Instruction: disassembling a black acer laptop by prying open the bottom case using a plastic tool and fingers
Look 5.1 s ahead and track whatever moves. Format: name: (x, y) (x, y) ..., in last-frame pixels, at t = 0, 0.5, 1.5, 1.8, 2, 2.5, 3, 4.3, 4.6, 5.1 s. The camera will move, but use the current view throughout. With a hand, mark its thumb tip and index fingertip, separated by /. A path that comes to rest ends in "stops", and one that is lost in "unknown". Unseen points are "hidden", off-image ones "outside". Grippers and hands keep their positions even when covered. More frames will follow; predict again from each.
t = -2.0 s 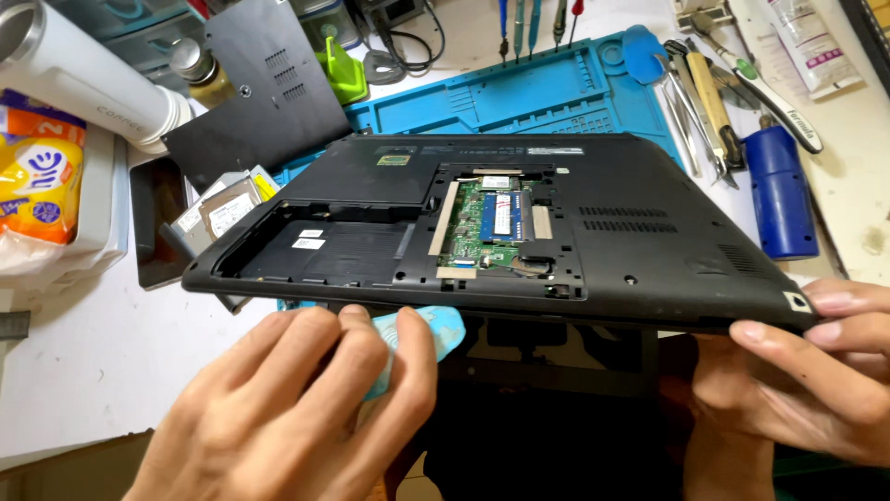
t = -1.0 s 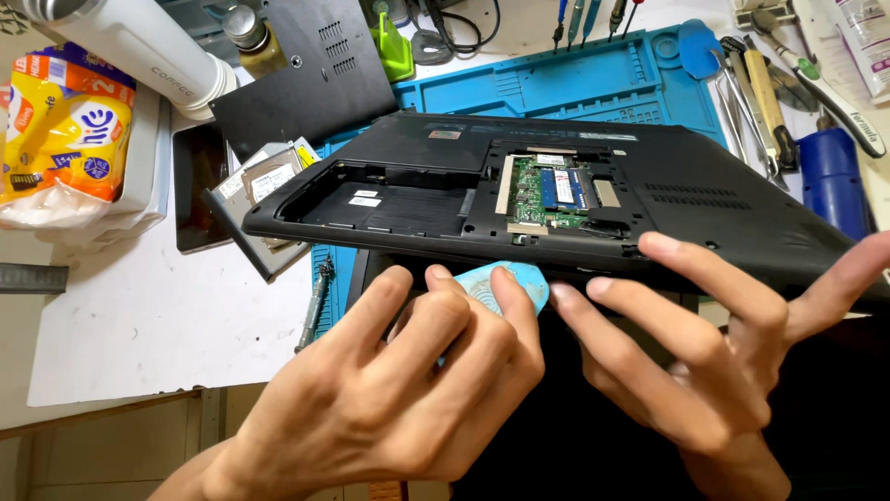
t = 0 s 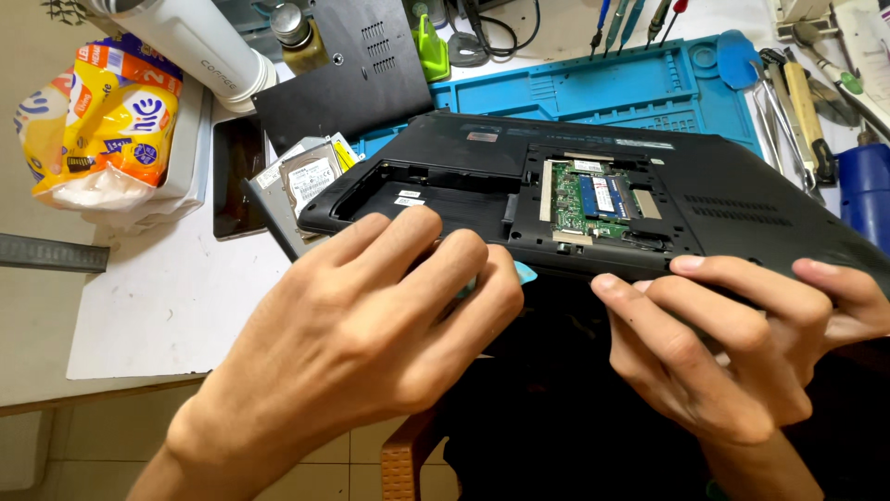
black Acer laptop: (587, 199) (587, 192) (597, 192) (600, 190) (596, 189) (598, 191) (597, 196) (601, 192) stops
light blue plastic pry tool: (512, 276) (542, 272) (541, 281) (538, 276) (537, 278) (542, 275) (515, 274) (549, 263) (531, 263) (552, 253)
left hand: (487, 250)/(483, 270) (533, 288)/(518, 287) (553, 305)/(540, 282) (528, 290)/(544, 267) (525, 294)/(539, 263) (539, 293)/(539, 272) (490, 267)/(480, 272) (492, 245)/(492, 285) (531, 294)/(524, 268) (496, 242)/(487, 273)
right hand: (626, 275)/(600, 288) (656, 271)/(597, 274) (638, 297)/(592, 268) (641, 277)/(594, 266) (626, 271)/(591, 262) (622, 259)/(599, 265) (621, 281)/(595, 277) (626, 285)/(593, 272) (635, 264)/(602, 258) (630, 264)/(598, 262)

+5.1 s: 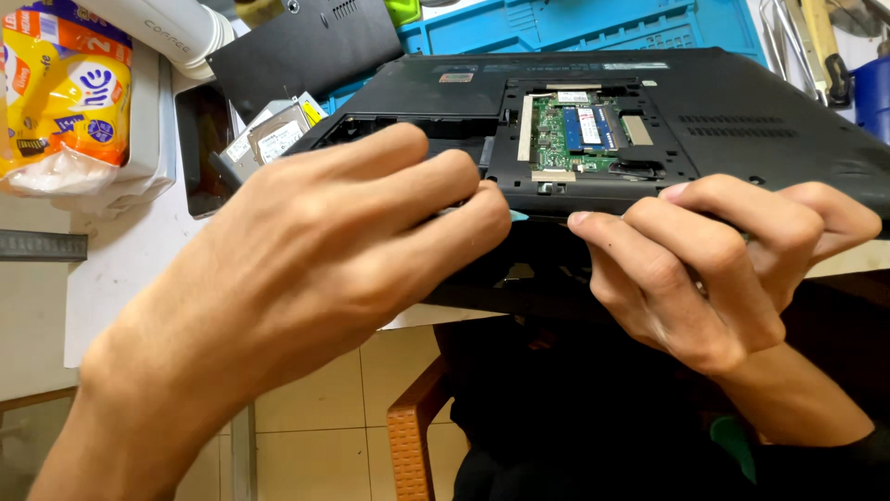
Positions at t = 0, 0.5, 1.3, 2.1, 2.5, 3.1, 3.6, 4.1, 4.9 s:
light blue plastic pry tool: (515, 216) (499, 243) (561, 232) (497, 232) (452, 229) (422, 224) (439, 225) (431, 215) (421, 216)
left hand: (451, 210)/(444, 246) (504, 275)/(497, 242) (533, 231)/(503, 259) (494, 252)/(484, 229) (449, 248)/(436, 231) (400, 220)/(393, 230) (397, 216)/(393, 242) (376, 200)/(378, 231) (413, 238)/(413, 218)
right hand: (608, 218)/(575, 219) (603, 249)/(576, 225) (603, 247)/(575, 219) (606, 272)/(559, 217) (603, 275)/(569, 225) (540, 263)/(526, 219) (550, 253)/(518, 222) (543, 239)/(515, 215) (498, 215)/(519, 201)

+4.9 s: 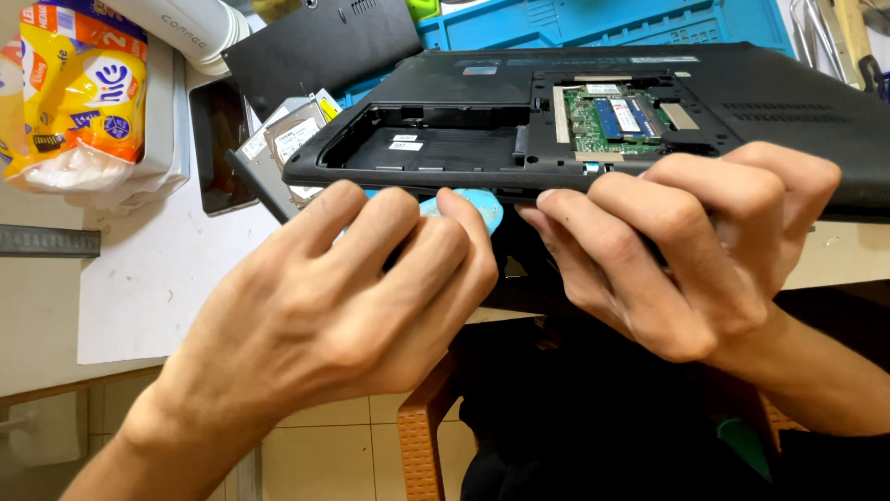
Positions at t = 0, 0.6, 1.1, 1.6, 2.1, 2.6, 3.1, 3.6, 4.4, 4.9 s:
black Acer laptop: (609, 125) (605, 125) (604, 125) (594, 123) (593, 131) (594, 132) (505, 147) (542, 129) (569, 116) (581, 111)
light blue plastic pry tool: (462, 212) (470, 210) (452, 208) (428, 213) (456, 213) (442, 222) hidden hidden hidden (461, 189)
left hand: (457, 233)/(451, 214) (427, 196)/(428, 211) (409, 193)/(407, 212) (425, 237)/(427, 210) (452, 232)/(444, 228) (441, 245)/(446, 209) (388, 227)/(380, 253) (378, 150)/(376, 169) (423, 199)/(412, 216) (451, 211)/(451, 189)
right hand: (536, 211)/(557, 197) (541, 232)/(515, 193) (535, 259)/(513, 199) (539, 222)/(503, 187) (543, 223)/(505, 191) (518, 176)/(517, 180) (487, 156)/(503, 150) (560, 159)/(550, 162) (535, 169)/(550, 170) (541, 158)/(527, 165)

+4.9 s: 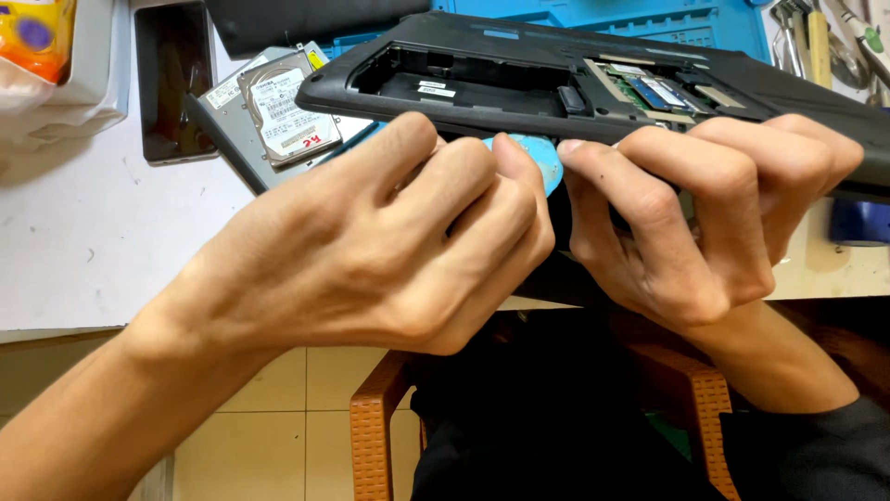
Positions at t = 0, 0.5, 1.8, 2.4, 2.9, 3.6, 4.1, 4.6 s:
black Acer laptop: (647, 97) (658, 104) (676, 112) (653, 120) (632, 118) (617, 102) (622, 96) (612, 132)
light blue plastic pry tool: (521, 164) (498, 154) hidden (428, 226) (389, 268) (418, 225) (413, 210) (411, 249)
left hand: (512, 188)/(501, 163) (452, 185)/(418, 218) (461, 135)/(449, 182) (411, 219)/(417, 220) (391, 270)/(397, 257) (409, 226)/(406, 219) (407, 213)/(403, 213) (404, 247)/(402, 244)
right hand: (590, 143)/(572, 149) (618, 151)/(576, 153) (619, 176)/(574, 162) (611, 199)/(558, 179) (569, 229)/(542, 213) (567, 207)/(549, 197) (577, 304)/(711, 214) (691, 313)/(705, 198)

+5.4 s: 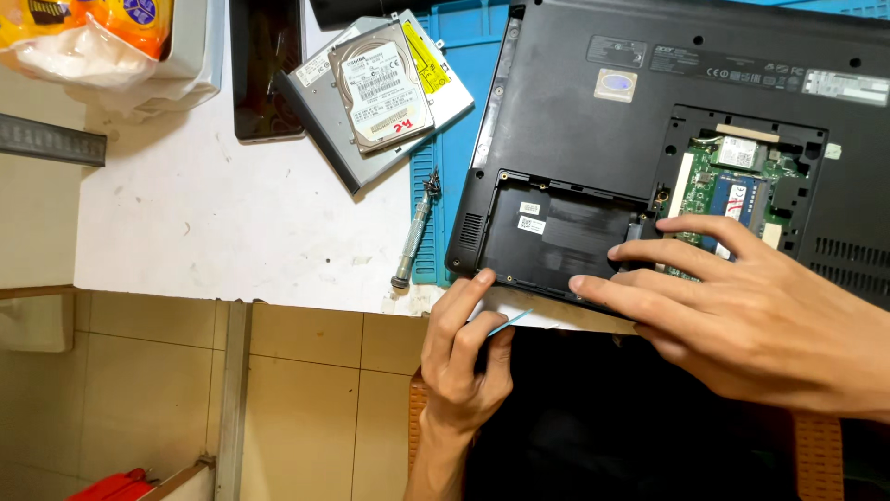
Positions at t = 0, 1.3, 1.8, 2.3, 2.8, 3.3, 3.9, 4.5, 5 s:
black Acer laptop: (723, 181) (735, 148) (729, 149) (722, 147) (746, 142) (814, 158) (856, 168) (851, 162) (863, 164)
light blue plastic pry tool: (506, 323) (512, 326) (496, 325) (499, 326) (540, 338) (519, 292) stops
left hand: (505, 324)/(501, 317) (501, 326)/(500, 314) (494, 337)/(488, 315) (484, 328)/(486, 314) (515, 332)/(531, 326) (527, 292)/(525, 287) (848, 400)/(870, 339) (811, 314)/(834, 309) (807, 318)/(851, 316)
right hand: (652, 325)/(583, 284) (640, 334)/(555, 272) (642, 336)/(554, 280) (655, 344)/(556, 278) (643, 334)/(548, 264) (753, 286)/(580, 185) (790, 295)/(592, 197) (760, 320)/(594, 215) (730, 383)/(605, 216)

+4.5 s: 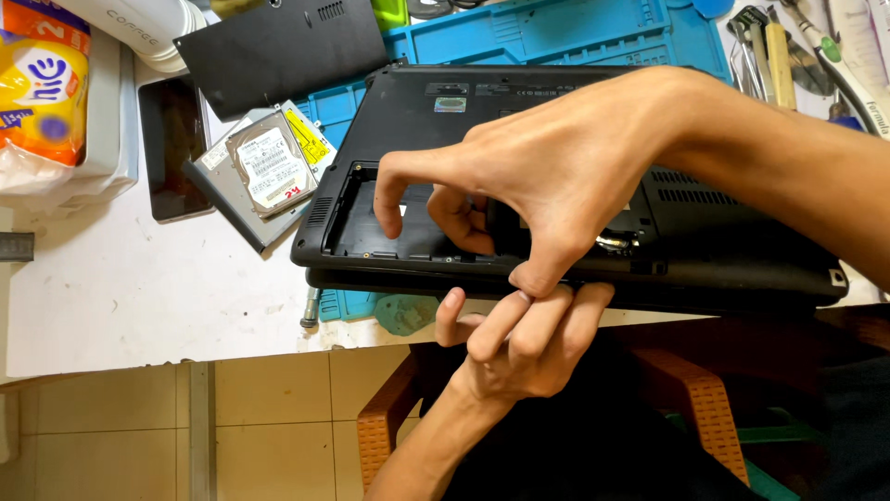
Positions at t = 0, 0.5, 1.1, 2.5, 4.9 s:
black Acer laptop: (563, 184) (563, 185) (572, 190) (580, 184) (585, 186)
left hand: (584, 292)/(597, 286) (576, 295)/(603, 289) (593, 295)/(597, 301) (595, 284)/(609, 300) (583, 322)/(612, 332)
right hand: (517, 302)/(404, 244) (503, 351)/(406, 244) (765, 346)/(722, 209) (812, 331)/(796, 277) unknown

